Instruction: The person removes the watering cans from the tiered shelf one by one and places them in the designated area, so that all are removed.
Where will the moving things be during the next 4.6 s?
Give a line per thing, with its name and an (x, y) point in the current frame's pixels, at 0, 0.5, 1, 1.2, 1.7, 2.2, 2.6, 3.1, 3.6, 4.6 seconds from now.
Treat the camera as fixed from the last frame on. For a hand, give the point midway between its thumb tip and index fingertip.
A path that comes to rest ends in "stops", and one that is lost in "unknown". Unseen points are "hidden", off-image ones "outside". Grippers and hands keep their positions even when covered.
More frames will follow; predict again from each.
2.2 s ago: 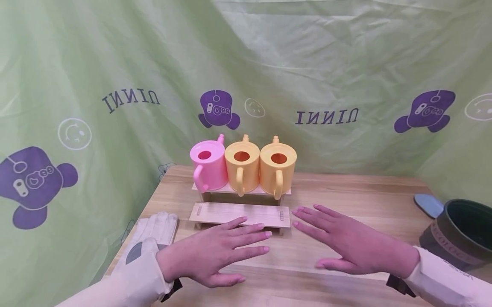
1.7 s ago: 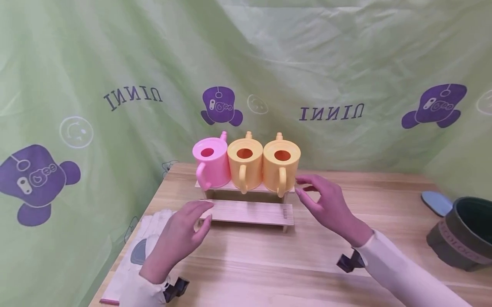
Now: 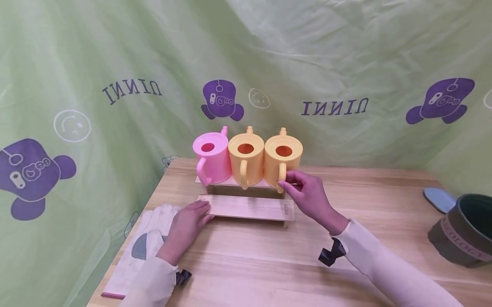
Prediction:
yellow watering can: (282, 162) (306, 152) (324, 166) (322, 172) (314, 191) (312, 192) (317, 199) stops
yellow watering can: (246, 159) (246, 159) (246, 159) (246, 159) (246, 159) (246, 159) (246, 159) (246, 159) (246, 159) (298, 139)
right hand: (280, 182) (302, 175) (321, 186) (322, 193) (316, 210) (315, 212) (294, 181) (242, 180) (239, 179) (294, 166)

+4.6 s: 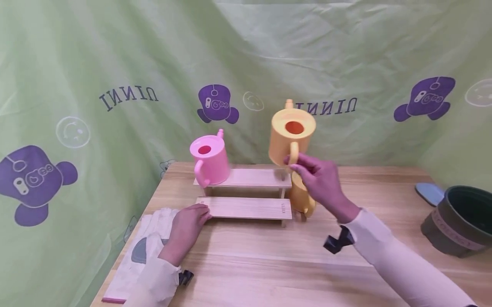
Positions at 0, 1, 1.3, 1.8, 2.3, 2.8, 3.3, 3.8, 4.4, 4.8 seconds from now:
yellow watering can: (291, 138) (355, 162) (351, 178) (341, 191) (341, 191) (344, 195) stops
pink watering can: (210, 160) (210, 160) (210, 160) (210, 160) (210, 160) (210, 160) (210, 160) (209, 158) (216, 155) (250, 150)
right hand: (288, 164) (355, 183) (352, 196) (342, 210) (346, 211) (270, 182) (200, 175) (194, 174) (210, 172) (244, 170)

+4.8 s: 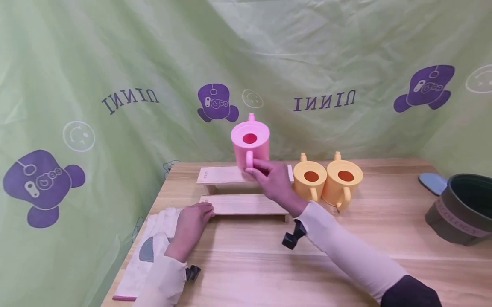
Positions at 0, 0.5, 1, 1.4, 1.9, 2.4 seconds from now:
pink watering can: (251, 147) (320, 137) (393, 144) (393, 164) (379, 184) (377, 185)
right hand: (246, 167) (319, 159) (391, 162) (396, 179) (387, 198) (384, 202)

